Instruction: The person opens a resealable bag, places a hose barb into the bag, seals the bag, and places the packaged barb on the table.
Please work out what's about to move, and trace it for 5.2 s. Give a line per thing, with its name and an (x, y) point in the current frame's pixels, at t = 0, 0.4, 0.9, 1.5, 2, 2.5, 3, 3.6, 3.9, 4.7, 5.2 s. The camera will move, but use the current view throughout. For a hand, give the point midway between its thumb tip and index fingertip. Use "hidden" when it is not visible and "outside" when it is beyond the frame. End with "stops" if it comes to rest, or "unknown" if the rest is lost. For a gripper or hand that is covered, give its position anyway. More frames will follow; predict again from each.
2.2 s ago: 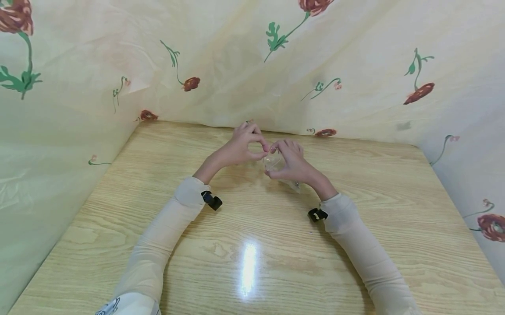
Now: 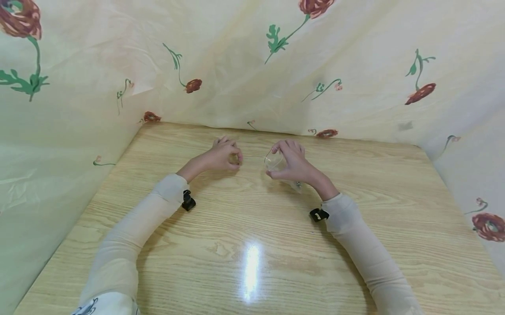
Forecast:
small metal hose barb: (238, 161) (237, 162) (237, 162) (238, 163) (238, 164) (238, 165) (239, 166) (244, 163) (247, 158) (263, 151) (268, 148)
left hand: (248, 167) (247, 166) (246, 167) (246, 168) (246, 169) (245, 169) (247, 168) (252, 164) (255, 159) (270, 151) (274, 150)

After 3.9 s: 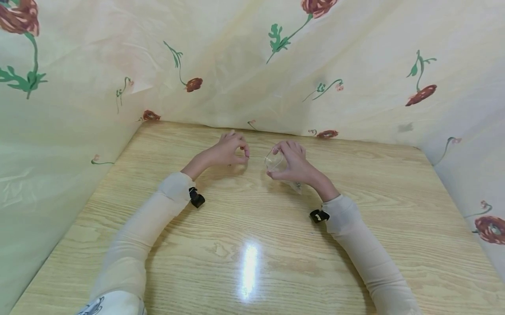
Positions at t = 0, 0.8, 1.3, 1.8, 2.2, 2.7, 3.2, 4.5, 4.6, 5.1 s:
small metal hose barb: (248, 158) (263, 151) (269, 148) (272, 152) (273, 152) hidden hidden hidden hidden hidden
left hand: (255, 159) (271, 151) (275, 150) (278, 152) (279, 153) (280, 154) (281, 154) (275, 153) (275, 153) (269, 154)

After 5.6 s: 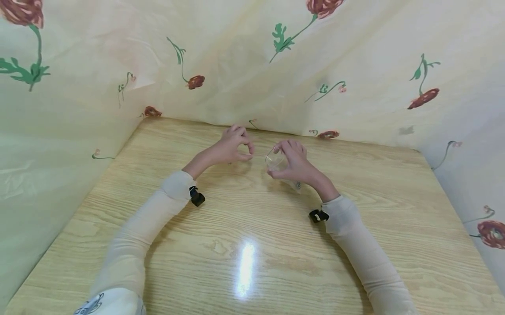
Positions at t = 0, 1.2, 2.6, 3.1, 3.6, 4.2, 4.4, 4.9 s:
small metal hose barb: (231, 163) (231, 163) (230, 163) (230, 163) (229, 163) (233, 162) (235, 160) (245, 155)
left hand: (260, 156) (239, 165) (238, 165) (238, 165) (237, 166) (240, 164) (242, 162) (253, 156)

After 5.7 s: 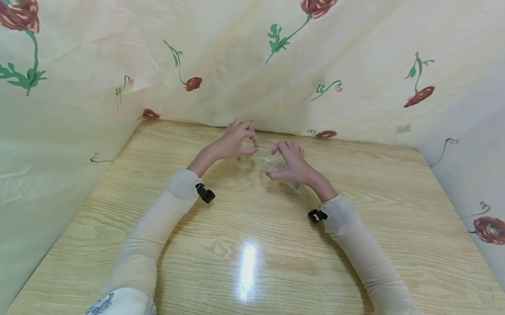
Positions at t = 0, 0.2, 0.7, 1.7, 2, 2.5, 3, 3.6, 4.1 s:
small metal hose barb: (257, 148) (261, 147) (265, 148) (271, 154) hidden hidden hidden hidden hidden
left hand: (265, 149) (268, 148) (272, 149) (278, 154) stops

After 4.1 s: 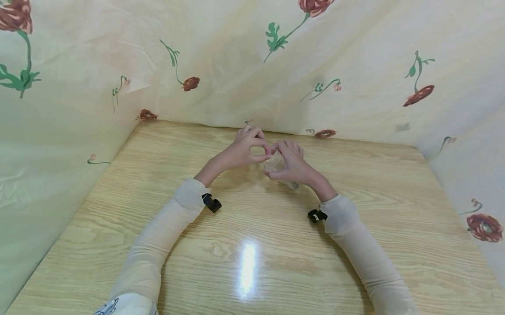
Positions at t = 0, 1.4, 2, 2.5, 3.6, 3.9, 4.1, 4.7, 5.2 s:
left hand: (277, 156) (260, 153) (248, 159) (246, 160) (247, 160) (245, 161) (245, 162) (246, 160) (250, 154)

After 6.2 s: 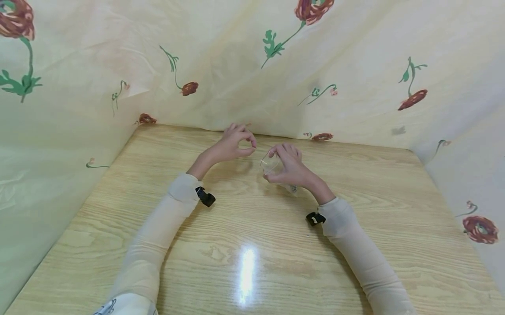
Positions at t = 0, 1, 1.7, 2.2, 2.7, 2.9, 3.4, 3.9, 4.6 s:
small metal hose barb: (256, 148) (265, 155) (267, 160) hidden hidden hidden hidden hidden hidden
left hand: (262, 148) (273, 154) (275, 160) (277, 162) (275, 162) (274, 161) (273, 160) stops

